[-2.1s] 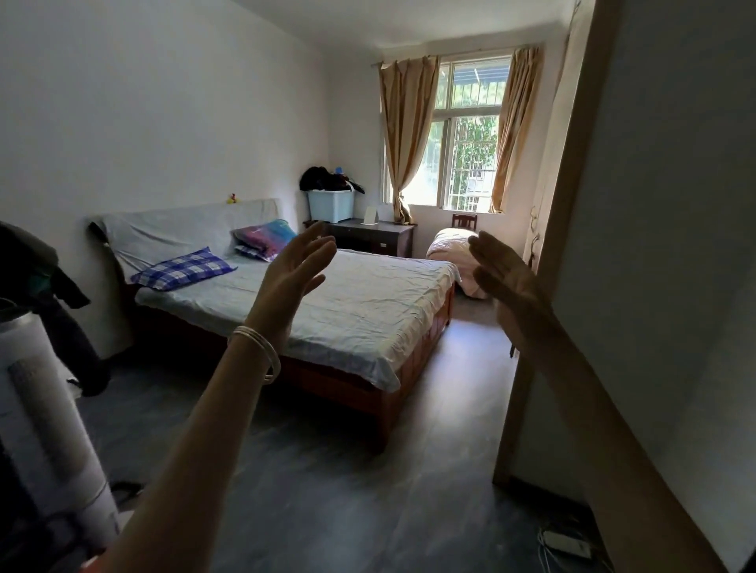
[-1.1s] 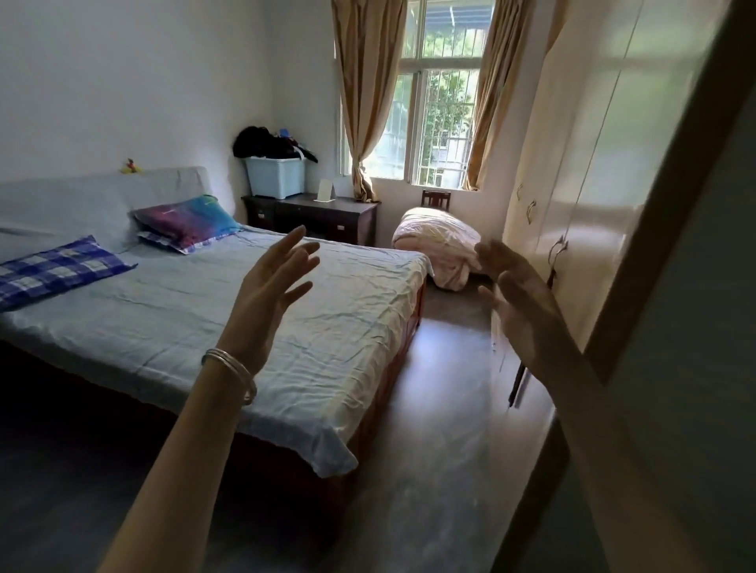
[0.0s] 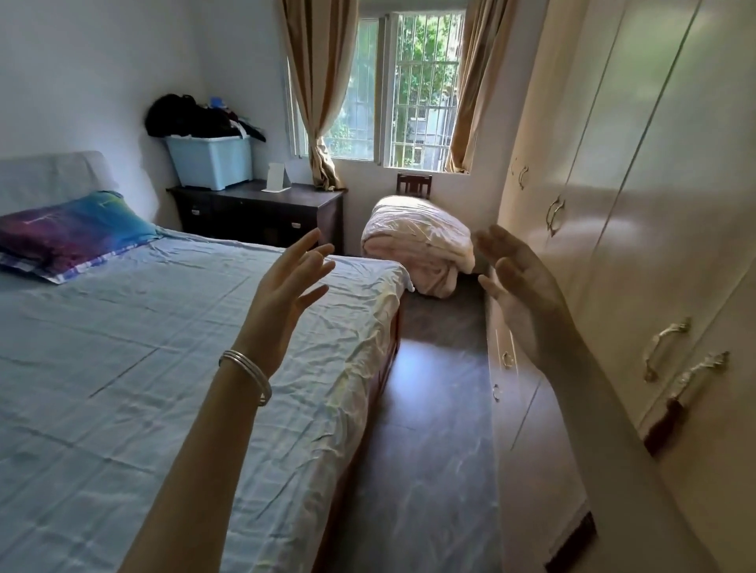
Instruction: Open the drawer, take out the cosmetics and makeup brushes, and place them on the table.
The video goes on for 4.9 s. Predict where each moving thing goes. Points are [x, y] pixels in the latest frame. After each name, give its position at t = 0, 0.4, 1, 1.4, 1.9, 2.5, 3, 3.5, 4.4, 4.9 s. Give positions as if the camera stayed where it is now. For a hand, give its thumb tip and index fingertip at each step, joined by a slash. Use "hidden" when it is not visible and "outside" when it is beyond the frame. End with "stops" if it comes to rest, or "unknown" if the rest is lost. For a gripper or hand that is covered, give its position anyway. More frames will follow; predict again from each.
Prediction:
left hand: [319, 252]/[321, 226] [359, 194]/[359, 181] [418, 168]/[416, 160] [421, 163]/[417, 157] [416, 152]/[412, 148] [412, 147]/[404, 147] [378, 144]/[371, 143] [347, 145]/[340, 143] [270, 143]/[262, 143] [228, 143]/[222, 142]
right hand: [494, 267]/[479, 228] [439, 196]/[444, 184] [464, 167]/[466, 162] [451, 165]/[453, 158] [438, 156]/[441, 148] [427, 147]/[424, 143] [388, 145]/[382, 140] [356, 144]/[348, 140] [279, 143]/[271, 141] [236, 144]/[228, 141]

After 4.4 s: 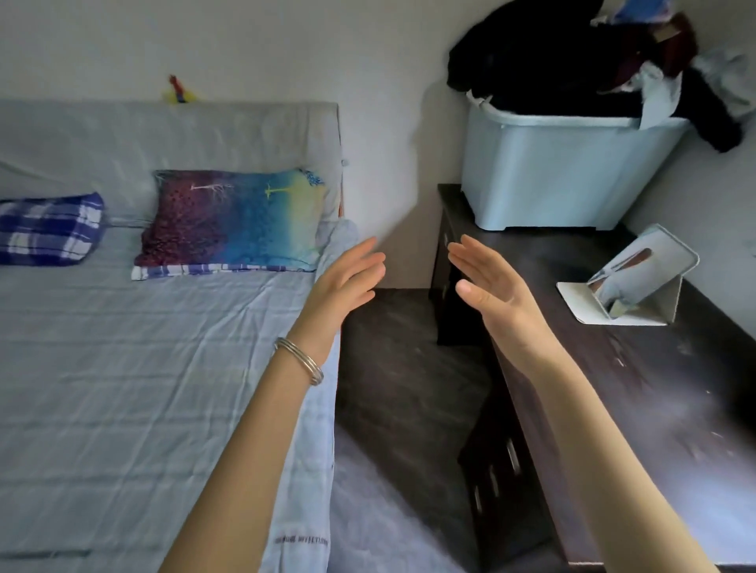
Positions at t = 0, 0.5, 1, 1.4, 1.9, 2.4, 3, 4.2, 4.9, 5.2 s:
dark wooden drawer: [446, 239] [446, 239] [446, 239] [446, 239] [446, 239] [446, 239] [445, 239] [432, 231] [421, 225] [421, 230]
left hand: [383, 265]/[383, 236] [382, 165]/[383, 155] [385, 147]/[383, 141] [393, 165]/[395, 163] [415, 195]/[418, 202] [435, 224]/[441, 235] [440, 223]/[443, 237] [426, 231]/[422, 226] [412, 223]/[413, 212] [415, 225]/[418, 226]
right hand: [453, 287]/[455, 237] [420, 175]/[423, 154] [409, 149]/[416, 140] [410, 157]/[421, 156] [420, 191]/[429, 189] [426, 215]/[437, 215] [425, 214]/[436, 213] [414, 199]/[429, 198] [406, 201]/[424, 203] [406, 206]/[424, 209]

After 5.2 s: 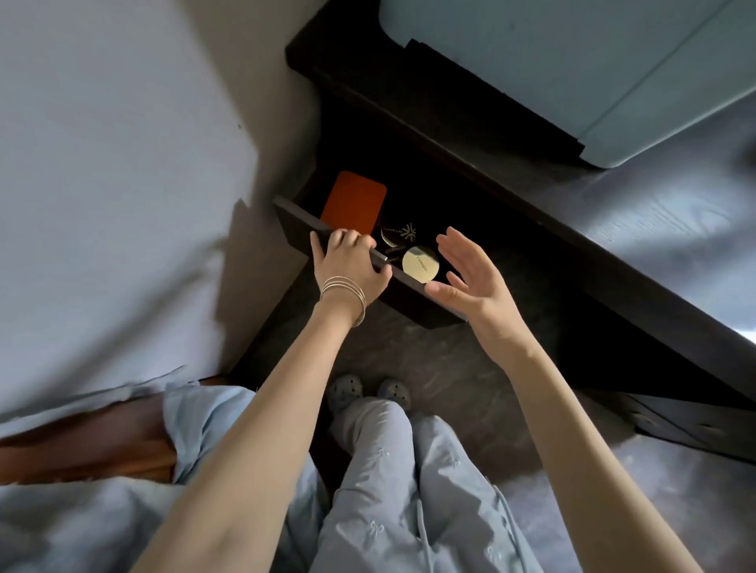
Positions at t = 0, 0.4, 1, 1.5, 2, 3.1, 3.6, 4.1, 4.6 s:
dark wooden drawer: [387, 242] [378, 248] [371, 264] [379, 256] stops
round jar with silver lid: [421, 263] [421, 263] [421, 263] [421, 263] [401, 297] [719, 209] [690, 182] stops
gold jar with flower emblem: [398, 236] [398, 236] [398, 236] [398, 236] [398, 236] [398, 236] [398, 236] [398, 236] [359, 261]
left hand: [386, 257]/[374, 240] [371, 281]/[359, 265] [356, 305]/[342, 293] [373, 303]/[375, 284] [386, 313]/[394, 288] [706, 238]/[704, 192] [671, 222]/[672, 169] [388, 275]/[389, 238] [363, 275]/[368, 239]
right hand: [421, 290]/[441, 229] [403, 301]/[424, 247] [390, 320]/[411, 269] [388, 313]/[405, 274] [386, 324]/[401, 286] [688, 241]/[724, 192] [699, 229]/[741, 177] [414, 293]/[424, 244] [365, 291]/[377, 249]

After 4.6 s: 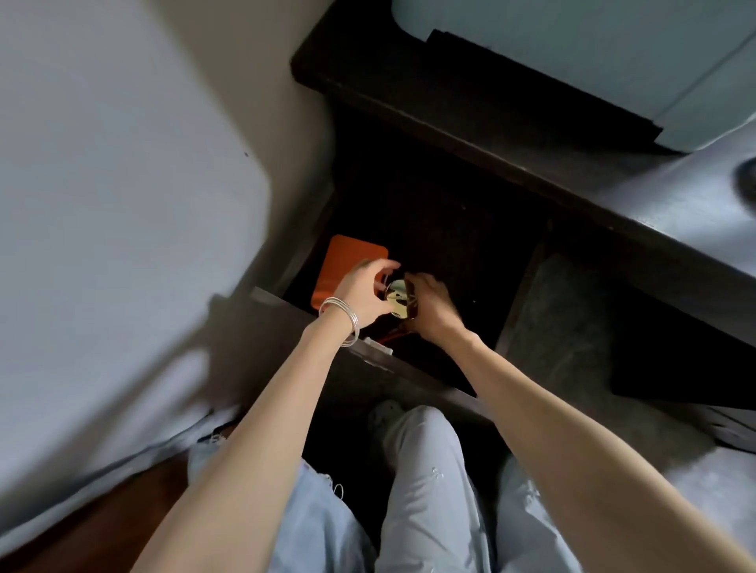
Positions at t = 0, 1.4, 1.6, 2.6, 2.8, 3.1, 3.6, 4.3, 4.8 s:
gold jar with flower emblem: [399, 299] outside outside outside stops
orange rectangular box: [346, 269] [346, 269] [346, 269] [346, 269] [346, 269] [352, 278] [360, 292] [442, 255] [745, 236]
left hand: [398, 305]/[399, 262] outside outside [380, 295]/[364, 248] [353, 287]/[340, 240] [346, 280]/[334, 235] [342, 283]/[332, 237] [416, 267]/[407, 203] [691, 269]/[693, 190]
right hand: [399, 319]/[408, 271] outside outside [424, 310]/[430, 259] [383, 304]/[396, 246] [355, 295]/[378, 230] [372, 296]/[385, 261] [465, 258]/[496, 233] outside

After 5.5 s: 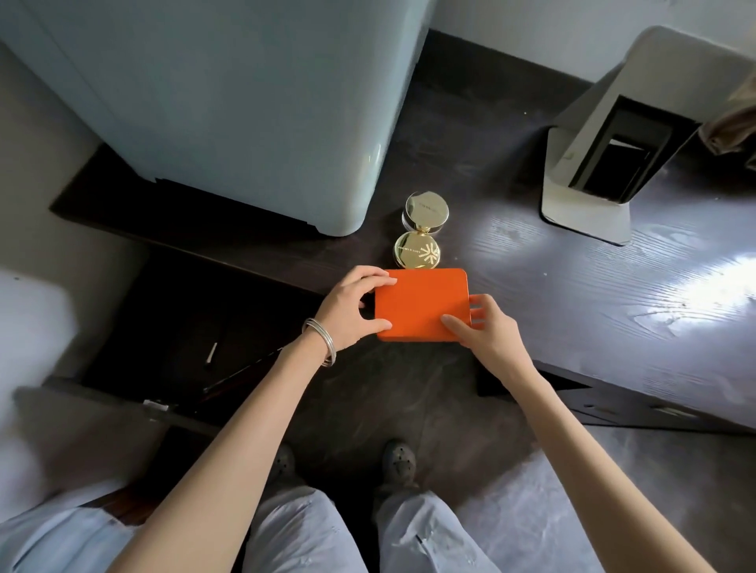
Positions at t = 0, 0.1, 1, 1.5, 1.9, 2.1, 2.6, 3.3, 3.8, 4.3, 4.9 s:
orange rectangular box: [422, 305] [428, 304] [438, 267] [434, 254] stops
makeup brush with gold ferrule: [216, 343] [216, 343] [216, 343] [216, 343] [216, 343] [216, 343] [216, 343] [187, 317] [368, 293] [486, 298] [483, 281]
left hand: [390, 322]/[394, 277] [398, 319]/[401, 273] [417, 276]/[411, 231] [343, 304]/[323, 255] [156, 369]/[132, 321] [135, 376]/[115, 332] [138, 368]/[118, 326] [125, 357]/[104, 308] [266, 316]/[257, 259] [408, 325]/[402, 271] [390, 330]/[378, 277]
right hand: [443, 313]/[462, 297] [449, 312]/[468, 297] [463, 269]/[476, 241] [380, 290]/[384, 247] [218, 360]/[220, 317] [193, 364]/[194, 327] [221, 347]/[205, 338] [178, 321]/[174, 313] [355, 295]/[350, 287] [477, 302]/[474, 296] [435, 305]/[437, 295]

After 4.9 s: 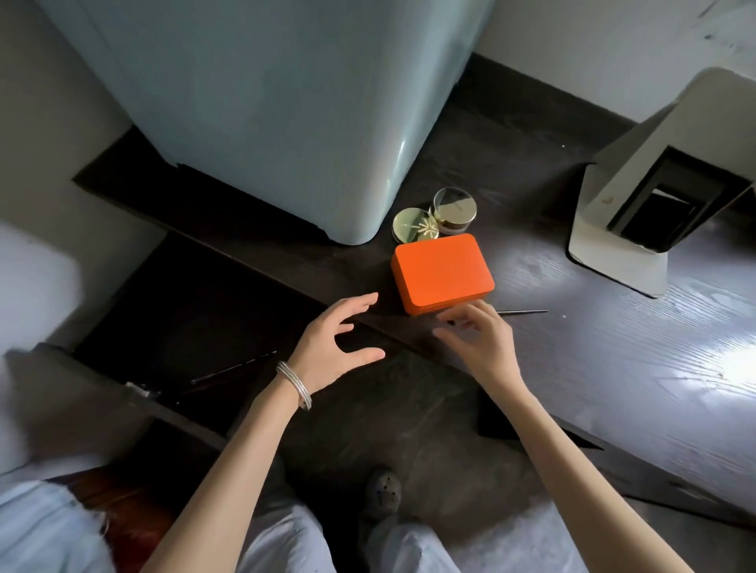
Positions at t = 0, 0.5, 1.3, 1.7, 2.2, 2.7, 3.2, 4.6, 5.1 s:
black makeup pencil: [233, 367] [233, 367] [221, 370] [172, 336] [333, 315] [509, 358] [515, 343] hidden [396, 317]
red makeup pencil: [204, 384] [204, 384] [204, 384] [204, 384] hidden hidden hidden [201, 384] [187, 333]
left hand: [383, 351]/[378, 292] [186, 368]/[176, 316] [152, 371]/[146, 327] [157, 340]/[161, 329] [295, 306]/[301, 299] [472, 345]/[476, 341] [462, 345]/[473, 333] [146, 365]/[149, 342] [161, 342]/[164, 319]
right hand: [436, 331]/[440, 321] [243, 349]/[237, 334] [236, 360]/[231, 354] [203, 334]/[197, 327] [369, 329]/[367, 315] [531, 370]/[536, 364] [520, 354]/[526, 341] [229, 374]/[225, 371] [220, 343]/[209, 325]

